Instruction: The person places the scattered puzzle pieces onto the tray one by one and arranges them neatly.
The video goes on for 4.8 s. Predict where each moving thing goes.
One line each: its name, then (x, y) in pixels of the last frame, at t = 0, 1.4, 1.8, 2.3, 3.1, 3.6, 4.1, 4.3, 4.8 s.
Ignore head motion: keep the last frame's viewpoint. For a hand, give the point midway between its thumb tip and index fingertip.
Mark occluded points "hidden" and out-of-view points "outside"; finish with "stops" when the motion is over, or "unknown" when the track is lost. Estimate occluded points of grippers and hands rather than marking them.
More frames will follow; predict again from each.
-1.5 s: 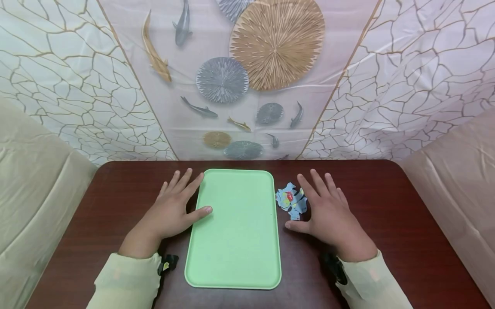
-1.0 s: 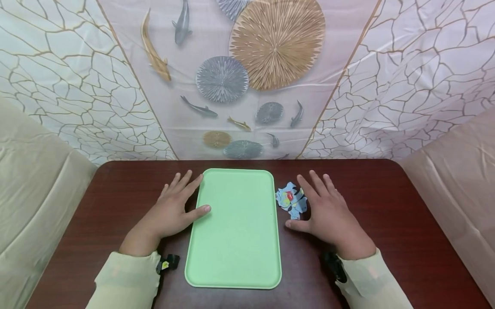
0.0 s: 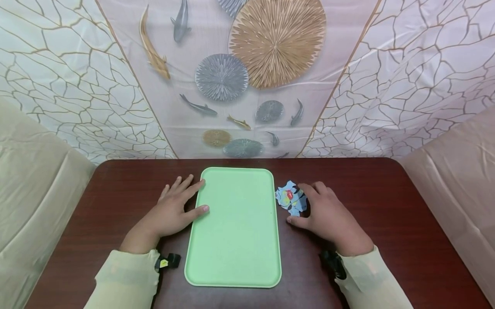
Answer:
light blue puzzle piece with dark mark: (302, 203) (303, 206) (303, 207) (305, 209) (301, 206) (283, 199) (257, 190) (249, 187) (228, 187)
right hand: (298, 201) (304, 204) (305, 206) (305, 210) (303, 206) (285, 199) (260, 191) (253, 189) (231, 189)

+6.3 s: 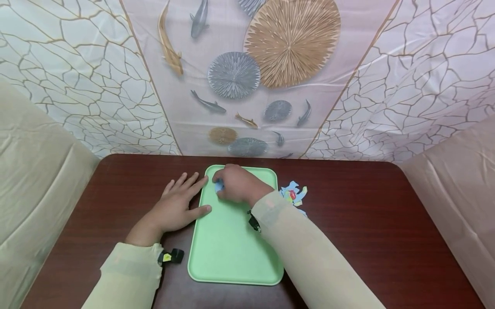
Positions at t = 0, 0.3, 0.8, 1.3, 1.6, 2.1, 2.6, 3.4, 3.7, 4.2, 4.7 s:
red, yellow and blue puzzle piece: (291, 197) (291, 197) (291, 197) (291, 197) (291, 197) (291, 197) (291, 197) (288, 195) (288, 194) (288, 193) (284, 183)
right hand: (222, 188) (222, 189) (235, 189) (248, 188) (253, 188) (274, 182) (295, 184) (292, 195) (291, 195) (292, 194) (287, 184)

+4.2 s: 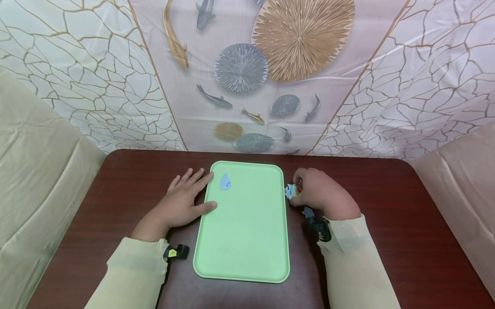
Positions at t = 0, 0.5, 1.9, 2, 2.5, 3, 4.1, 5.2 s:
red, yellow and blue puzzle piece: (295, 190) (291, 179) (251, 180) (250, 180) (247, 183) (245, 186) stops
right hand: (299, 191) (294, 181) (252, 180) (252, 180) (248, 184) (246, 187) (243, 185) (256, 177)

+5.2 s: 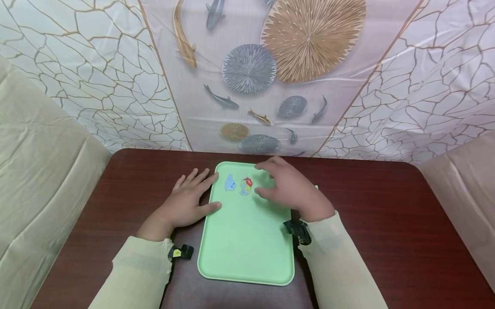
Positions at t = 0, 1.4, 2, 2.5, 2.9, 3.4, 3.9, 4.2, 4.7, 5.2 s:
curved blue and yellow puzzle piece: hidden (315, 190) (314, 188) (314, 179) (298, 175) (273, 177) (262, 182) (259, 185) stops
right hand: (261, 178) (315, 195) (316, 191) (314, 180) (300, 174) (276, 175) (266, 181) (263, 184) (262, 187) (261, 188)

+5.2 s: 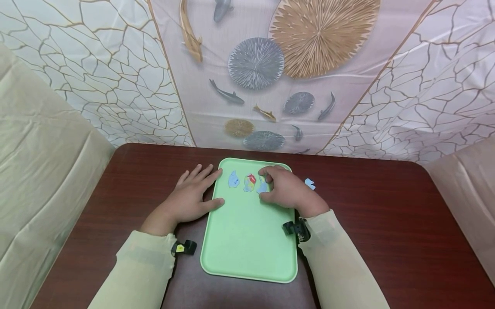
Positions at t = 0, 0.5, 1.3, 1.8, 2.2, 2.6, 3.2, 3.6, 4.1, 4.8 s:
long light blue puzzle piece: (304, 191) (304, 191) (304, 191) (304, 191) (304, 191) (304, 190) (304, 188) (302, 188) (302, 185) (291, 180)
right hand: (265, 185) (263, 182) (287, 171) (315, 176) (313, 186) (308, 189) (309, 189) (309, 190) (308, 186) (295, 180)

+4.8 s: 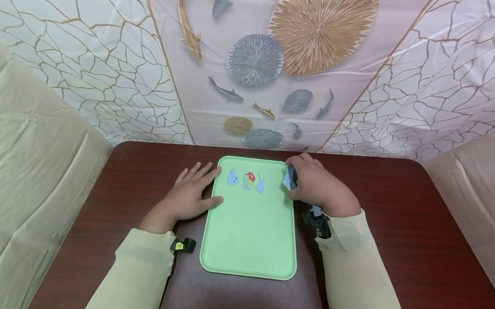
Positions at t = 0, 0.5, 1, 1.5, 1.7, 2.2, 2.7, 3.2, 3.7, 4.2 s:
long light blue puzzle piece: (290, 178) (276, 181) (272, 183) stops
right hand: (294, 178) (283, 179) (278, 182) (277, 182) (277, 182) (280, 180) (300, 176) (312, 181) (310, 186) (312, 188)

